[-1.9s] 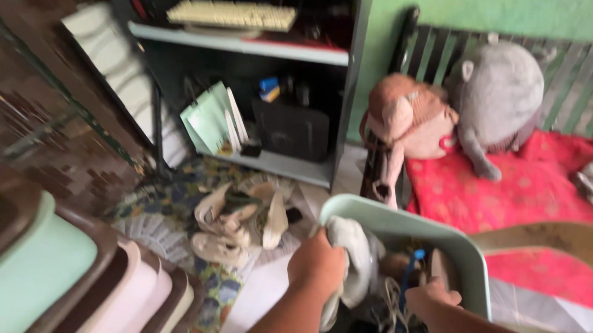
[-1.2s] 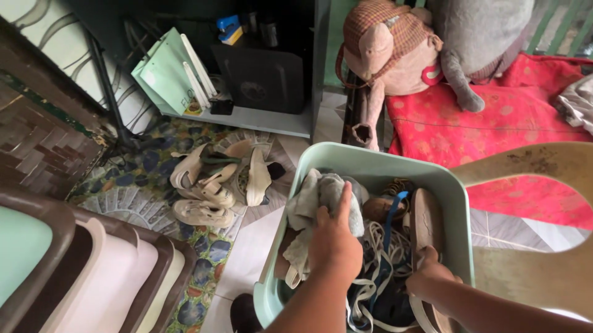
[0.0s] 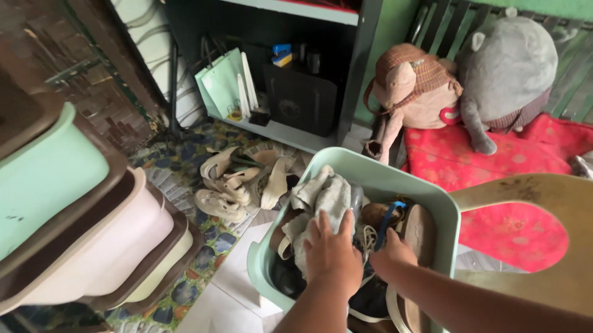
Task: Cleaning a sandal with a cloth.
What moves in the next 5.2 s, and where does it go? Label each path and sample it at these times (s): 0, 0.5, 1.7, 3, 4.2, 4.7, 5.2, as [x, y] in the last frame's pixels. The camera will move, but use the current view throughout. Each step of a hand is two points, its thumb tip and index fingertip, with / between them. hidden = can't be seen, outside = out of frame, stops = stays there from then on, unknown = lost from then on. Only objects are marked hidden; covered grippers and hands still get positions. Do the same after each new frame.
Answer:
grey cloth: [320, 205] [320, 205] [320, 205] [368, 197] [362, 122] [370, 83] [406, 114]
beige sandal: [414, 268] [416, 278] [402, 265] [401, 211] [382, 86] [376, 37] [405, 61]
left hand: [352, 248]/[346, 209] [375, 236]/[363, 200] [337, 222]/[318, 190] [359, 165]/[339, 168] [373, 43]/[351, 51] outside [403, 34]/[396, 28]
right hand: [376, 255]/[393, 227] [391, 240]/[398, 209] [364, 250]/[380, 218] [403, 191]/[395, 206] [382, 51]/[355, 77] outside/[352, 25] [404, 23]/[375, 55]

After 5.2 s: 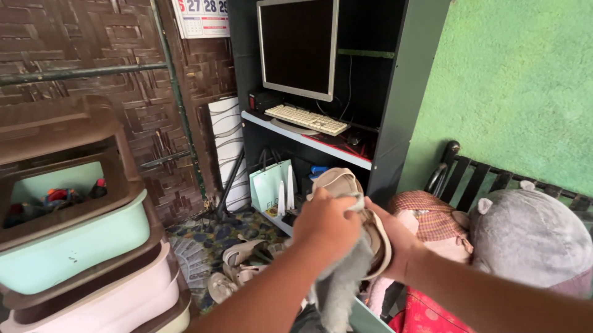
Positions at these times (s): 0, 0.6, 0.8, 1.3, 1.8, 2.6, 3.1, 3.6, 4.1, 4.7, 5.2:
grey cloth: [343, 273] [328, 290] [307, 273] [322, 263] [319, 245] [331, 264] [334, 269] [335, 268] [329, 263] [325, 254] [334, 267]
beige sandal: [359, 227] [362, 244] [358, 251] [367, 240] [365, 230] [368, 230] [371, 234] [370, 234] [362, 235] stops
left hand: [349, 212]/[351, 203] [343, 236]/[364, 224] [323, 227]/[342, 213] [335, 218]/[357, 205] [332, 200]/[354, 190] [342, 215]/[364, 208] [350, 222]/[372, 218] [350, 224]/[369, 215] [341, 216]/[360, 205] [340, 206]/[354, 193] [349, 223]/[362, 204]
right hand: [361, 200]/[337, 218] [370, 220]/[347, 238] [366, 223]/[344, 245] [373, 213]/[354, 236] [373, 201]/[354, 223] [376, 201]/[359, 226] [376, 203]/[358, 230] [375, 202]/[357, 227] [366, 207]/[350, 228] [365, 204]/[345, 224] [365, 213]/[344, 229]

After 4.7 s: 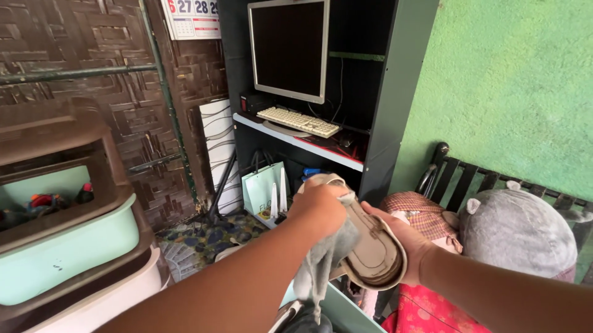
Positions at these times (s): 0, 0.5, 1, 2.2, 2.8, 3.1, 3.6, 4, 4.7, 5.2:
grey cloth: [324, 254] [334, 268] [340, 275] [327, 290] [328, 289] [337, 301] [320, 279] [339, 294] [313, 282] [299, 289]
beige sandal: [361, 236] [363, 240] [370, 240] [366, 265] [365, 269] [373, 274] [373, 276] [377, 266] [373, 267] [362, 259]
left hand: [339, 207]/[353, 194] [348, 224]/[361, 205] [370, 245]/[366, 238] [351, 247]/[343, 240] [345, 248]/[348, 238] [361, 263]/[367, 248] [338, 232]/[337, 227] [363, 249]/[363, 232] [340, 242]/[351, 229] [321, 255]/[342, 244]
right hand: [365, 205]/[344, 225] [364, 214]/[344, 229] [374, 215]/[355, 234] [365, 235]/[351, 260] [369, 241]/[353, 262] [374, 245]/[362, 265] [375, 243]/[357, 267] [383, 241]/[369, 262] [378, 237]/[352, 260] [373, 226]/[347, 249]

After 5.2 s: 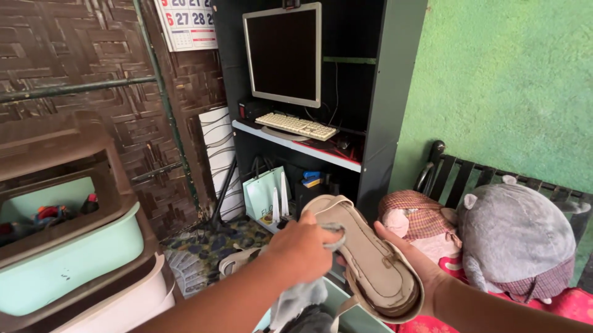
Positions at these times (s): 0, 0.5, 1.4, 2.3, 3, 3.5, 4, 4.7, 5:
grey cloth: [304, 289] [300, 287] [319, 306] [308, 305] [310, 306] [310, 309] [310, 309] [311, 305] [312, 300]
beige sandal: [365, 257] [363, 250] [368, 258] [364, 265] stops
left hand: [325, 254]/[344, 243] [324, 252]/[344, 240] [338, 274]/[365, 262] [333, 265]/[349, 248] [332, 265]/[346, 248] [332, 269]/[347, 253] [330, 270]/[346, 253] [330, 264]/[346, 248] [334, 262]/[344, 243]
right hand: [374, 225]/[350, 248] [375, 223]/[351, 242] [376, 231]/[355, 251] [368, 237]/[348, 256] [368, 241]/[347, 256] [368, 246]/[349, 261] [367, 244]/[348, 257] stops

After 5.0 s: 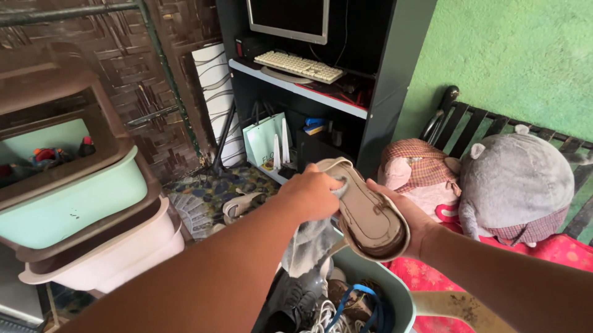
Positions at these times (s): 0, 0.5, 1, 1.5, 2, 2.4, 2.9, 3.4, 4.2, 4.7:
grey cloth: [310, 240] [319, 252] [322, 253] [327, 253] [324, 268] [324, 258] [325, 275] [335, 277] [345, 293] [335, 288]
beige sandal: [363, 209] [366, 208] [365, 220] [361, 234] [369, 233] [359, 230] [365, 240] [363, 235] [363, 233] [366, 240]
left hand: [333, 205]/[345, 186] [344, 209]/[360, 191] [348, 214]/[357, 192] [361, 227]/[367, 198] [352, 222]/[367, 214] [345, 221]/[357, 208] [355, 243]/[360, 227] [363, 247]/[356, 228] [372, 244]/[352, 219] [360, 248]/[350, 236]
right hand: [368, 182]/[345, 197] [368, 182]/[349, 196] [371, 189]/[349, 210] [362, 210]/[349, 225] [377, 205]/[357, 226] [369, 204]/[351, 220] [373, 214]/[355, 228] [373, 210]/[356, 224] [373, 217]/[359, 224] [367, 221]/[352, 228]

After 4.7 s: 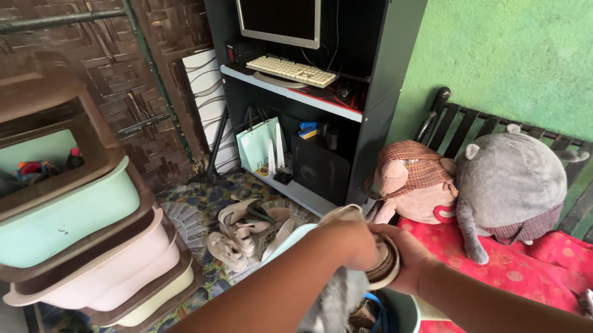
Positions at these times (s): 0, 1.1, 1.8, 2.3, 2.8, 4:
grey cloth: [339, 294] [350, 227] [361, 235] [347, 245] [314, 283] [333, 288]
beige sandal: [369, 244] [359, 235] [365, 237] [366, 235] [360, 245] [370, 241]
left hand: [364, 253]/[353, 241] [349, 265]/[365, 246] [351, 260]/[373, 244] [340, 273]/[364, 256] [325, 250]/[343, 238] [350, 245]/[370, 234]
right hand: [369, 225]/[355, 232] [375, 216]/[354, 229] [381, 218]/[360, 230] [384, 218]/[364, 230] [374, 223]/[352, 239] [388, 219]/[366, 235]

